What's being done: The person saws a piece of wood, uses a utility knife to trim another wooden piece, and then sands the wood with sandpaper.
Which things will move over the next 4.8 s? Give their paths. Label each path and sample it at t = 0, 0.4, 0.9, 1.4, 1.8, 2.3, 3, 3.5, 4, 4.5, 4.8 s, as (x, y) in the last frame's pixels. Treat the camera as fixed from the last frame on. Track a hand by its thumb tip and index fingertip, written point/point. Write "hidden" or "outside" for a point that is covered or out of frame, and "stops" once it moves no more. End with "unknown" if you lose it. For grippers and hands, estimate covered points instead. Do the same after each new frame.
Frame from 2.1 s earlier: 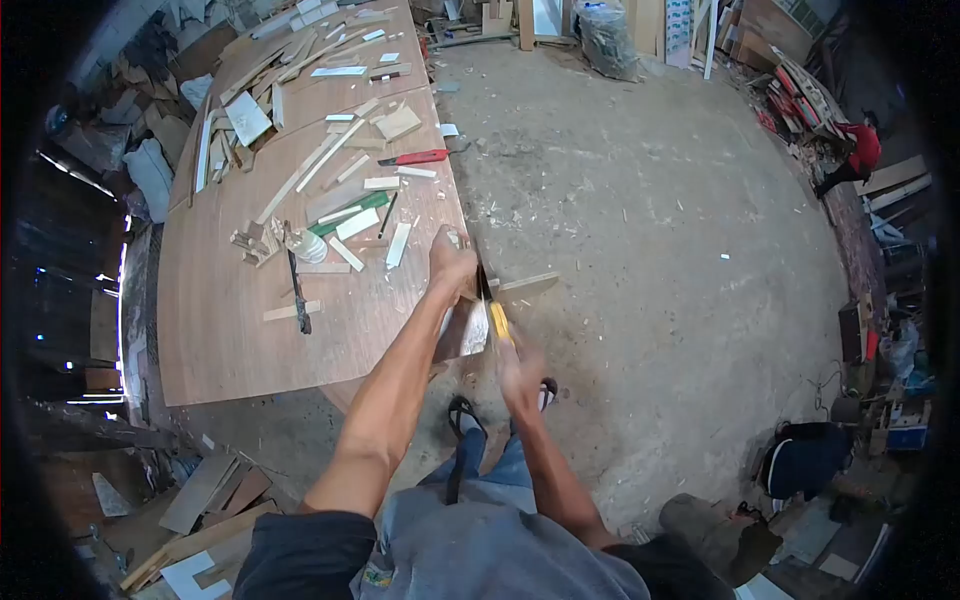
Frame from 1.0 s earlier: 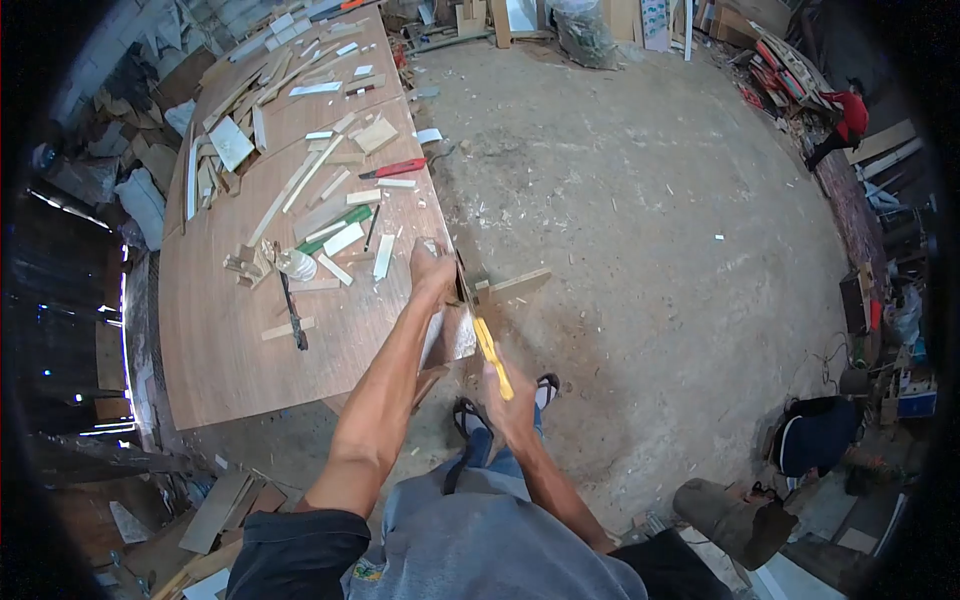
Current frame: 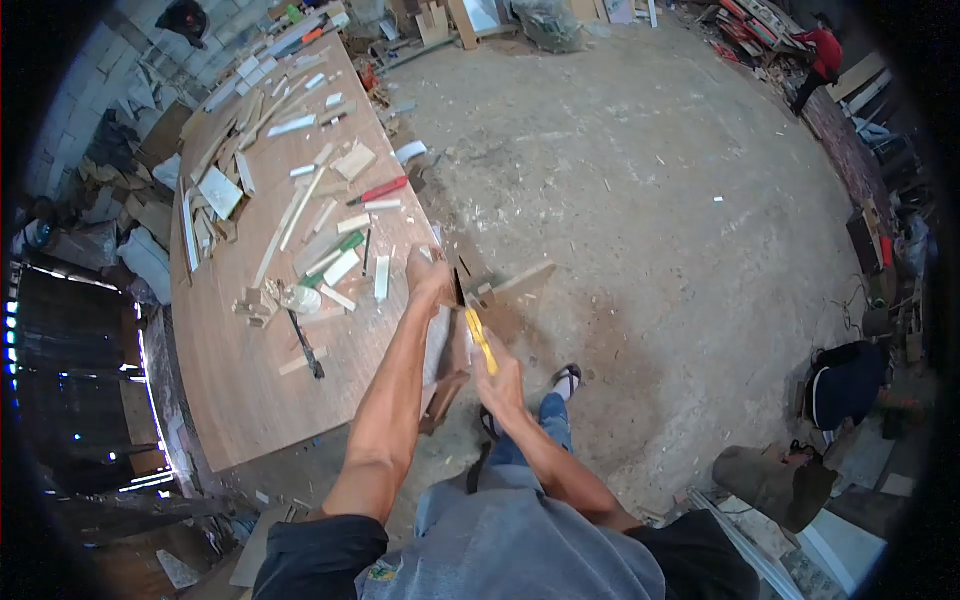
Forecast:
hand saw with yellow handle: (470, 312) (472, 306) (461, 304) (458, 311) (474, 328) (480, 314) (471, 281) (466, 274) (535, 291) (569, 371) (572, 374)
rectangular wooden block: (444, 279) (440, 278) (437, 279) (437, 276) (436, 282) (437, 281) (433, 273) (433, 272) (416, 312) (421, 318) (424, 320)
left hand: (441, 261)/(439, 250) (434, 267)/(428, 255) (435, 267)/(430, 257) (437, 266)/(430, 258) (428, 269)/(423, 255) (431, 260)/(425, 250) (430, 266)/(425, 252) (432, 265)/(429, 254) (397, 311)/(388, 302) (416, 342)/(382, 329) (434, 343)/(413, 307)
right hand: (476, 350)/(485, 335) (487, 345)/(494, 326) (466, 347)/(475, 328) (468, 358)/(476, 337) (482, 365)/(488, 345) (496, 342)/(503, 323) (470, 286)/(473, 287) (469, 280)/(472, 276) (562, 313)/(553, 311) (599, 393)/(586, 390) (598, 402)/(593, 392)

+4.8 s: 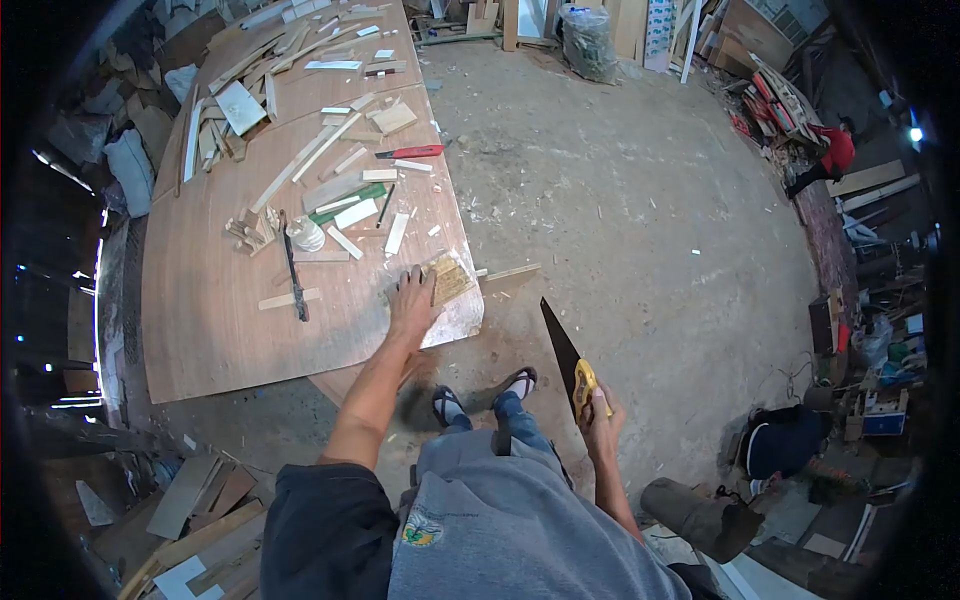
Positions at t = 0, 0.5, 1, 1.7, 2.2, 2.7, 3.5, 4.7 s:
hand saw with yellow handle: (570, 361) (569, 358) (572, 338) (370, 182) (346, 157) (355, 158) stops
rectangular wooden block: (437, 283) (428, 302) (422, 271) (378, 316) (410, 292) (413, 307) (455, 259) (458, 250)
red utility knife: (414, 151) (414, 151) (414, 151) (414, 151) (414, 151) (424, 155) (488, 292) (486, 292)
left hand: (440, 308)/(429, 268) (448, 312)/(464, 279) (427, 299)/(421, 255) (395, 316)/(377, 285) (424, 308)/(376, 307) (417, 325)/(398, 341) (454, 259)/(432, 241) (466, 249)/(443, 229)
right hand: (597, 387)/(589, 380) (596, 392)/(596, 376) (576, 394)/(588, 370) (413, 216)/(396, 207) (386, 169)/(373, 157) (435, 156)/(439, 150) (498, 292)/(496, 296) (497, 287)/(491, 298)

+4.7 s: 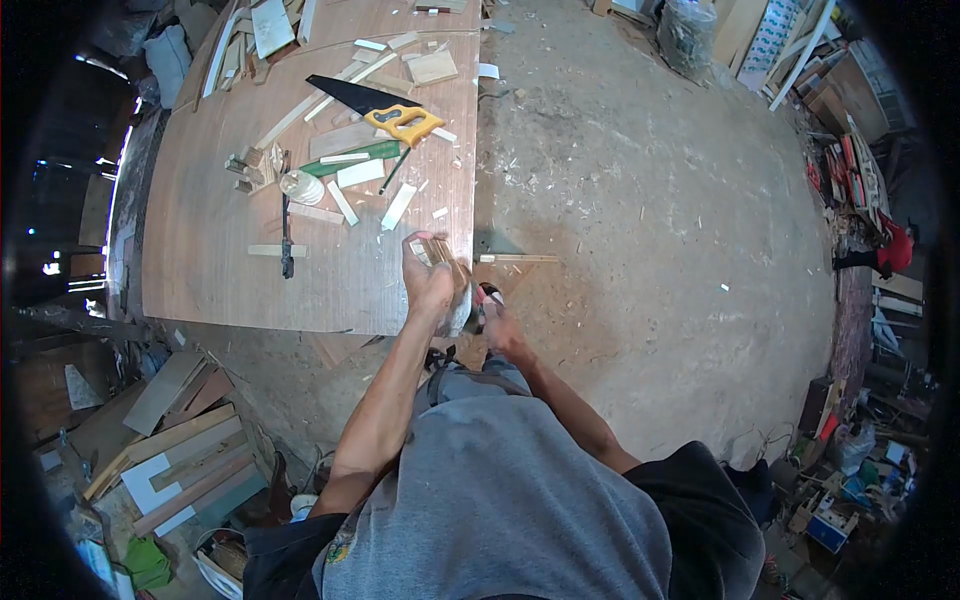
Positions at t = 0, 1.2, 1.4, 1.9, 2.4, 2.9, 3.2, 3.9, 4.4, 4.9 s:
rectangular wooden block: (446, 265) (446, 261) (446, 261) (445, 263) (442, 266) (444, 267) (443, 268) (439, 269) (401, 292) (394, 294)
red utility knife: (478, 295) (469, 282) (466, 278) (466, 277) (466, 281) (469, 285) (472, 299) (475, 310) (501, 286) (477, 250)
left hand: (455, 266)/(435, 236) (450, 263)/(435, 230) (450, 263)/(433, 231) (448, 267)/(432, 234) (441, 268)/(424, 237) (442, 265)/(428, 238) (435, 265)/(423, 237) (435, 265)/(426, 238) (378, 318)/(360, 311) (437, 299)/(430, 270)
right hand: (488, 299)/(482, 303) (468, 282)/(471, 292) (471, 278)/(477, 298) (468, 281)/(469, 283) (471, 290)/(474, 306) (474, 294)/(477, 312) (480, 312)/(483, 319) (480, 317)/(481, 312) (498, 292)/(503, 287) (485, 267)/(489, 261)

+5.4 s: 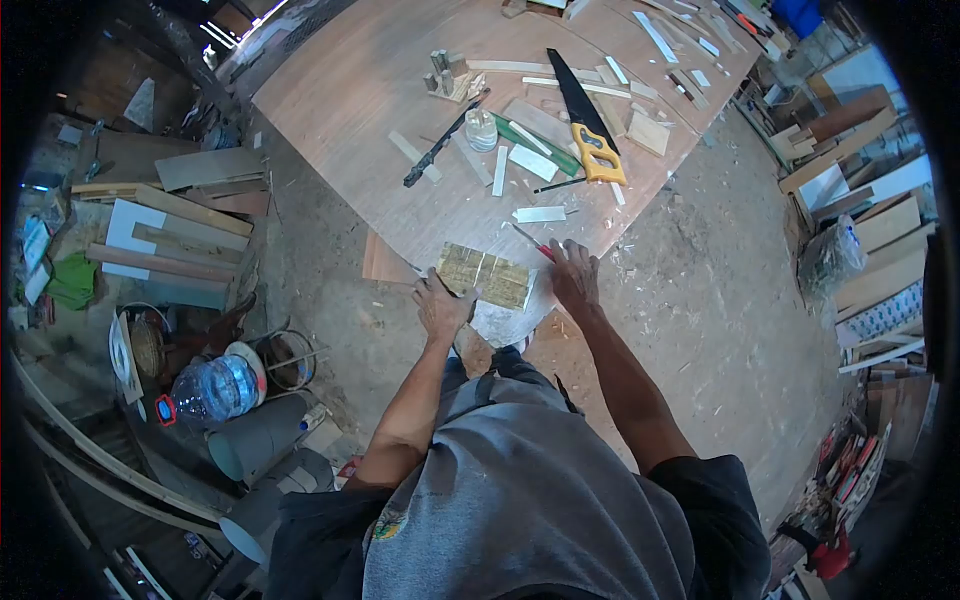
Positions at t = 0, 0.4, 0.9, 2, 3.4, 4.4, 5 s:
rectangular wooden block: (483, 276) (481, 278) (462, 287) (463, 250) (464, 237) (477, 237) (476, 237)
red utility knife: (545, 250) (558, 260) (542, 249) (500, 286) (487, 274) (514, 264) (503, 286)
left hand: (476, 291)/(431, 272) (465, 281)/(432, 272) (445, 311)/(428, 281) (452, 216)/(451, 209) (459, 214)/(458, 207) (467, 212)/(468, 198) (472, 209)/(473, 199)
right hand: (548, 272)/(552, 246) (509, 310)/(515, 269) (539, 275)/(553, 257) (497, 294)/(505, 300) (488, 278)/(493, 287) (518, 268)/(512, 278) (504, 289)/(505, 299)

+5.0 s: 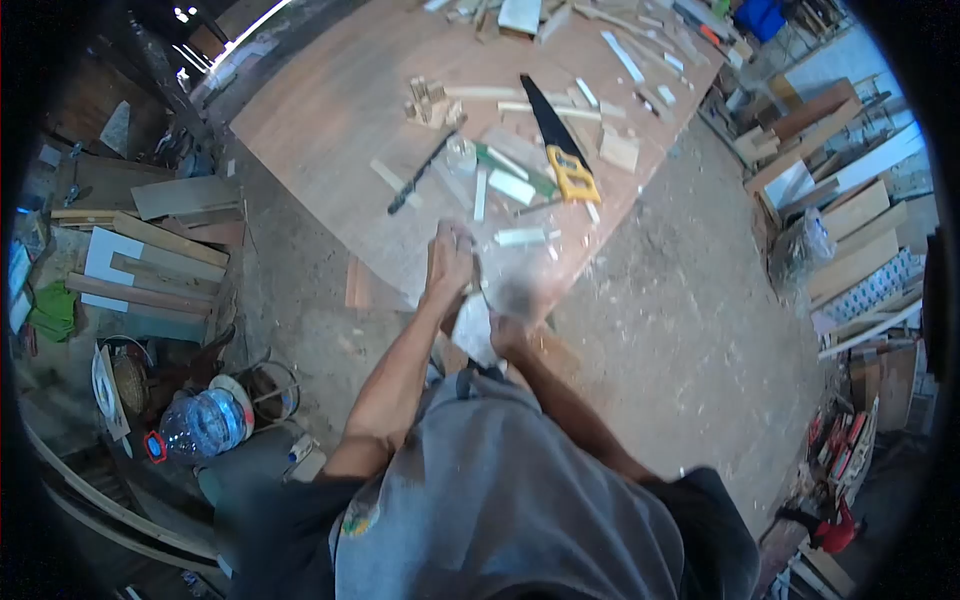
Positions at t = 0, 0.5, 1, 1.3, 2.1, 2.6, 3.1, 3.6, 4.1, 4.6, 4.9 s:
rectangular wooden block: (465, 262) (460, 260) (457, 263) (453, 260) (463, 299) (506, 273) (503, 245) (515, 247) (520, 288) (621, 338) (625, 337)
red utility knife: (489, 307) (481, 304) (504, 307) (502, 288) (534, 244) stops
left hand: (461, 236)/(461, 226) (452, 235)/(452, 226) (449, 238)/(445, 226) (447, 240)/(432, 225) (415, 315)/(403, 287) (478, 247)/(474, 228) (483, 228)/(501, 206) (448, 228)/(485, 242) (503, 255)/(511, 236) (638, 358)/(634, 328) (623, 354)/(610, 323)
right hand: (490, 310)/(491, 319) (486, 311)/(486, 317) (503, 310)/(502, 324) (502, 297)/(504, 302) (495, 281)/(489, 280) (537, 304)/(541, 291) (494, 305)/(502, 289) (481, 300)/(523, 253) (529, 301)/(559, 251) (655, 310)/(650, 286) (657, 296)/(623, 282)

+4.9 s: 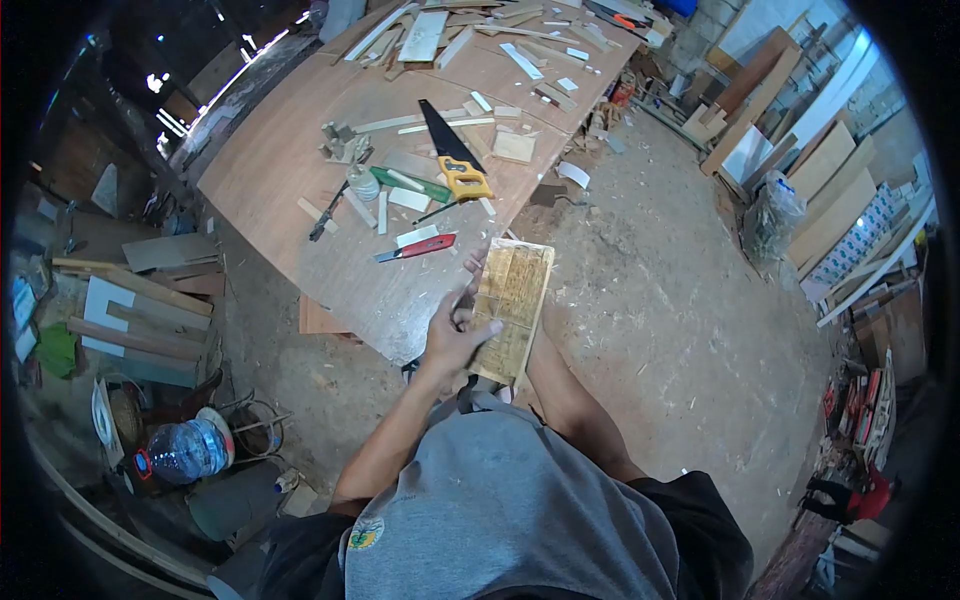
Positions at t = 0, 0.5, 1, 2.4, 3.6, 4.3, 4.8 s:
rectangular wooden block: (509, 310) (399, 300) (369, 289) stops
left hand: (488, 321)/(475, 294) (368, 303)/(369, 293) (339, 282)/(341, 268) (351, 324)/(318, 293) (369, 340)/(351, 316) (375, 335)/(351, 315) (372, 333)/(351, 318)
right hand: (524, 259)/(482, 251) (399, 308)/(404, 291) (409, 322)/(414, 315) (443, 255)/(434, 241) (407, 296)/(386, 273) (462, 253)/(458, 234) (451, 242)/(449, 224)

